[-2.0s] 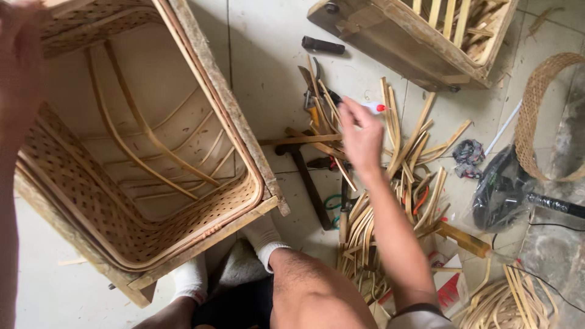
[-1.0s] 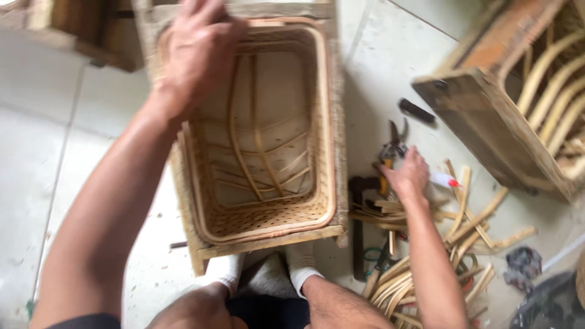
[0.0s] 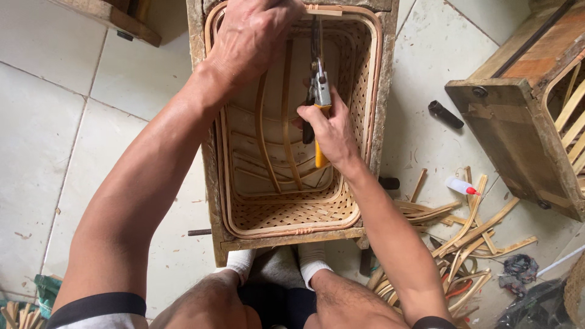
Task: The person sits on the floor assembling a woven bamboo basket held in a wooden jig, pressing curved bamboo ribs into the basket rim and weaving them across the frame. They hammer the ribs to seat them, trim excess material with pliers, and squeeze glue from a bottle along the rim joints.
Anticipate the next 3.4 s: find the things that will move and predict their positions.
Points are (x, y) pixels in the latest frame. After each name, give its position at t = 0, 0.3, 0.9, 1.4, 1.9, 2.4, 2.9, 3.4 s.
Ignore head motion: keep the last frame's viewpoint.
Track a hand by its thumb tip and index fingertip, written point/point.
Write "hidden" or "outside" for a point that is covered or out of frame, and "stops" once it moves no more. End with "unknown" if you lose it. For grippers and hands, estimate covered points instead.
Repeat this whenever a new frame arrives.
woven bamboo basket in wooden jig: (291, 123) (292, 123) (290, 121) (293, 118) (274, 133) (280, 131) stops
pruning shears with yellow and black handles: (319, 91) (315, 86) (312, 73) (349, 78) (411, 127) (409, 118) stops
left hand: (281, 22)/(293, 13) (274, 24)/(297, 4) (280, 19)/(299, 5) (287, 9)/outside (268, 38)/(301, 21) (293, 41)/(293, 30) (293, 48)/(297, 32) (290, 55)/(301, 42)
right hand: (302, 108)/(305, 91) (299, 102)/(304, 89) (295, 79)/(294, 65) (331, 81)/(333, 78) (386, 129)/(423, 107) outside/(297, 15) (310, 16)/(312, 16) (312, 35)/(313, 33)

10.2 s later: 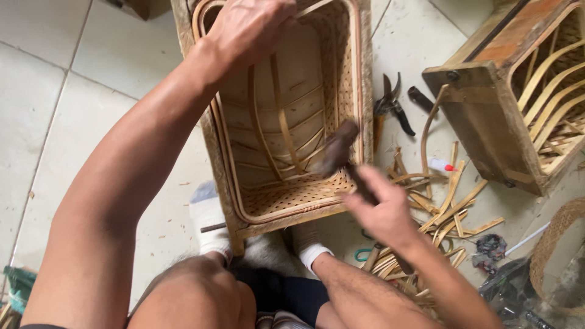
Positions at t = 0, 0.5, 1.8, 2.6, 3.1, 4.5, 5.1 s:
woven bamboo basket in wooden jig: hidden (281, 114) (295, 112) (315, 129) (313, 127) (298, 131) (303, 128)
hammer with dark wooden handle: (364, 187) (389, 37) (351, 229) hidden hidden hidden hidden
right hand: (344, 189)/(344, 174) (375, 15)/outside (348, 236)/(347, 234) (278, 94)/(274, 96) (228, 4)/(251, 27) outside (235, 124)/(235, 109)

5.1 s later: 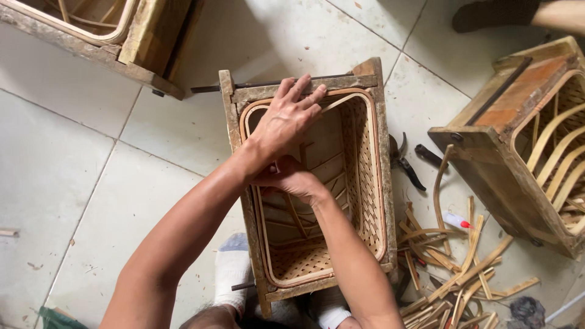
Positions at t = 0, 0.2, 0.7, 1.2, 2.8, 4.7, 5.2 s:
woven bamboo basket in wooden jig: (313, 187) (310, 186) (306, 187) (307, 185) (297, 187) hidden hidden
curved bamboo rib: (437, 190) (437, 190) (437, 190) (437, 190) (452, 213) (357, 165) (355, 179)
left hand: (315, 113)/(324, 103) (310, 114)/(316, 107) (300, 122)/(305, 116) (317, 109)/(312, 107) (296, 109)/(303, 108) unknown
right hand: (252, 183)/(253, 167) (247, 178)/(246, 164) (243, 185)/(236, 174) (247, 177)/(238, 167) (476, 224)/(480, 210) (332, 123)/(330, 106) (329, 130)/(326, 114)

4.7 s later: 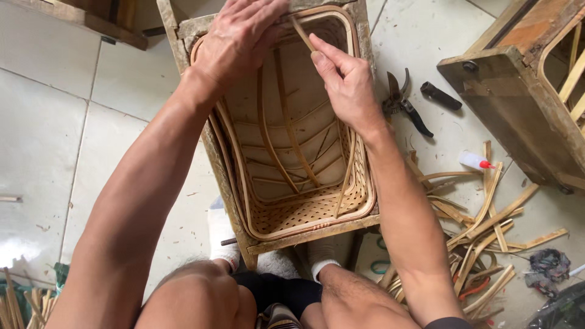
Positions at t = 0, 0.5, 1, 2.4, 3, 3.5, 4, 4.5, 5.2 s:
woven bamboo basket in wooden jig: hidden hidden (288, 126) hidden (269, 131) (268, 136) (264, 136) (266, 137) (260, 137)
red-handled pliers: hidden hidden hidden (402, 211) (483, 219) (283, 98) (264, 69) (261, 68) (388, 126)
curved bamboo rib: (352, 110) (351, 126) (348, 117) (305, 97) stops
right hand: (313, 56)/(310, 35) (310, 66)/(307, 47) (341, 125)/(367, 95) (404, 219)/(408, 199) (472, 223)/(469, 213) (308, 127)/(295, 111) (285, 90)/(287, 93) (283, 88)/(294, 97) (390, 155)/(388, 158)

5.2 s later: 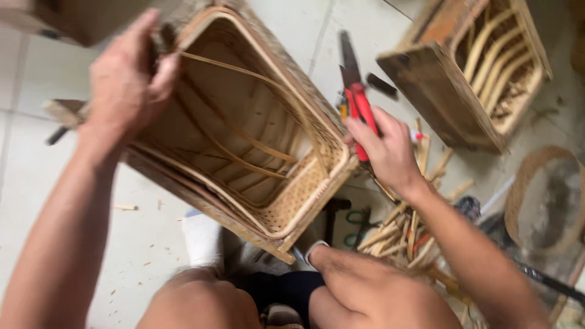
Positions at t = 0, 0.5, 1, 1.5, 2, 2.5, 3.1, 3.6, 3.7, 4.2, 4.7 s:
woven bamboo basket in wooden jig: (233, 128) (222, 130) (228, 124) (236, 130) (238, 128) (240, 128) (228, 128) (234, 124) (235, 125) (232, 127) (215, 131)
hammer with dark wooden handle: (333, 218) (333, 218) (330, 214) (391, 185) outside outside (277, 37) (207, 37) (213, 36) (323, 149) (381, 242)
red-handled pliers: (356, 99) (367, 221) (359, 216) stops
left hand: (171, 57)/(152, 18) (253, 241)/(256, 207) (244, 237)/(253, 214) (205, 2)/outside outside/(185, 2) outside (189, 80)/(130, 1) (162, 86)/(129, 74) (162, 86)/(129, 74) (112, 85)/(112, 86) (94, 128)/(71, 114)
right hand: (356, 127)/(353, 130) (352, 225)/(362, 229) (318, 218)/(329, 212) (391, 173)/(382, 173) outside outside (261, 22)/(255, 4) (198, 33)/(187, 9) (207, 31)/(196, 10) (330, 144)/(323, 143) (374, 243)/(370, 244)

